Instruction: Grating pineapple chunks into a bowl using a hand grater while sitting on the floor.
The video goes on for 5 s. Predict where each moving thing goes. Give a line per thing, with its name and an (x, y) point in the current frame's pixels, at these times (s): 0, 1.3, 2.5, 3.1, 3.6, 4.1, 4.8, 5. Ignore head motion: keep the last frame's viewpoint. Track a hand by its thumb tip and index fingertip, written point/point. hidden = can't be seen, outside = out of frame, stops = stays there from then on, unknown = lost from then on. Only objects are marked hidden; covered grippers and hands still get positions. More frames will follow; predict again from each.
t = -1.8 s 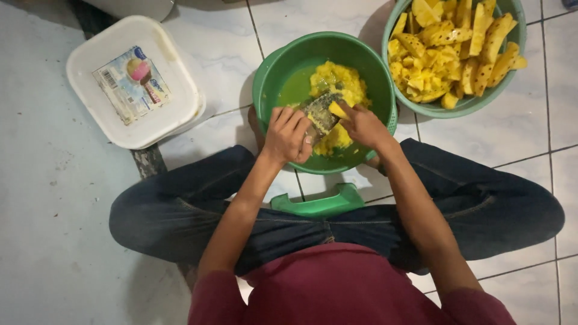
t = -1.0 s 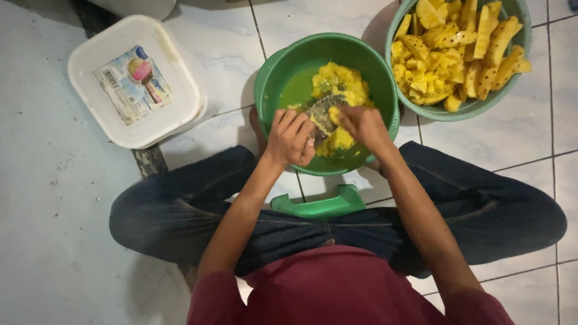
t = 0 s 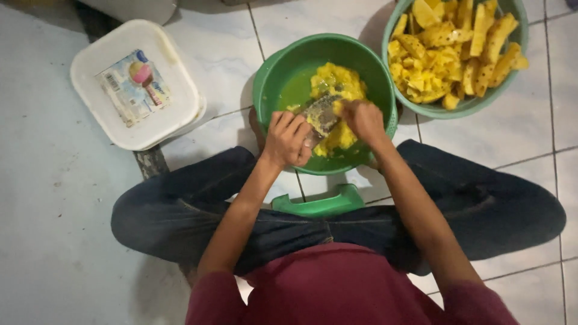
yellow pineapple chunk: (338, 107) (337, 104) (327, 122) (330, 110) (327, 115) (336, 104) (326, 114) (343, 102)
left hand: (311, 140)/(306, 133) (312, 140)/(306, 134) (311, 139)/(307, 131) (313, 139)/(307, 133) (312, 144)/(310, 130) (311, 142)/(312, 124) stops
right hand: (345, 112)/(343, 107) (340, 111)/(340, 101) (326, 123)/(325, 117) (336, 112)/(333, 108) (334, 121)/(334, 116) (336, 110)/(337, 103) (332, 120)/(327, 120) (348, 101)/(346, 102)

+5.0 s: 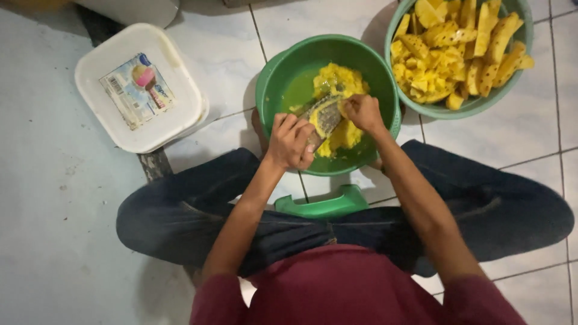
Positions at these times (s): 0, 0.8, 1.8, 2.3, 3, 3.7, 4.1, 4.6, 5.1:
yellow pineapple chunk: (344, 107) (351, 102) (350, 123) (327, 105) (333, 124) (353, 109) (359, 103) (354, 107) (349, 106)
right hand: (349, 106)/(347, 106) (356, 107)/(356, 97) (355, 135)/(348, 130) (339, 111)/(329, 99) (341, 128)/(337, 119) (357, 119)/(352, 108) (354, 114)/(353, 102) (347, 112)/(345, 107) (348, 109)/(348, 100)

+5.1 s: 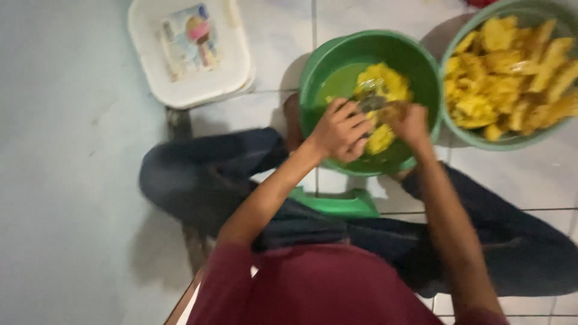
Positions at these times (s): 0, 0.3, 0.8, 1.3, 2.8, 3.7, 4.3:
yellow pineapple chunk: (389, 112) (382, 113) (376, 117) (375, 119) (371, 116) (377, 115) (385, 108)
left hand: (365, 140)/(370, 126) (362, 144)/(361, 132) (362, 147)/(358, 135) (360, 147)/(355, 134) (358, 142)/(351, 138) stops
right hand: (387, 115)/(389, 106) (381, 115)/(384, 109) (376, 122)/(379, 113) (370, 124)/(370, 116) (369, 117)/(373, 117) (378, 120)/(381, 119) (375, 115)/(383, 116)

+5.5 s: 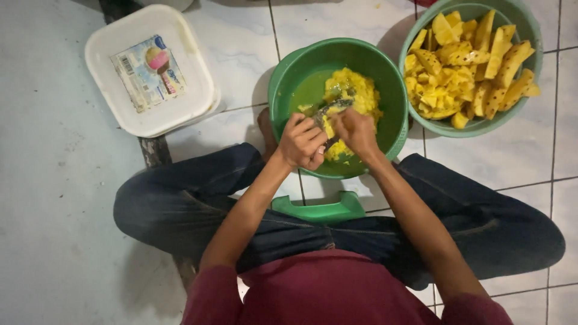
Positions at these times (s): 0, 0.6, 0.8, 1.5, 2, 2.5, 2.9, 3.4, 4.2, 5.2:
yellow pineapple chunk: (335, 117) (340, 114) (338, 115) (352, 109) (342, 111) (331, 112) (351, 109) (341, 111) (338, 110) (346, 108)
right hand: (337, 118)/(343, 123) (338, 115)/(345, 115) (339, 116)/(341, 114) (352, 109)/(356, 107) (342, 117)/(348, 114) (330, 117)/(337, 120) (339, 111)/(344, 112) (344, 118)/(350, 117) (333, 114)/(340, 115) (351, 108)/(351, 108)

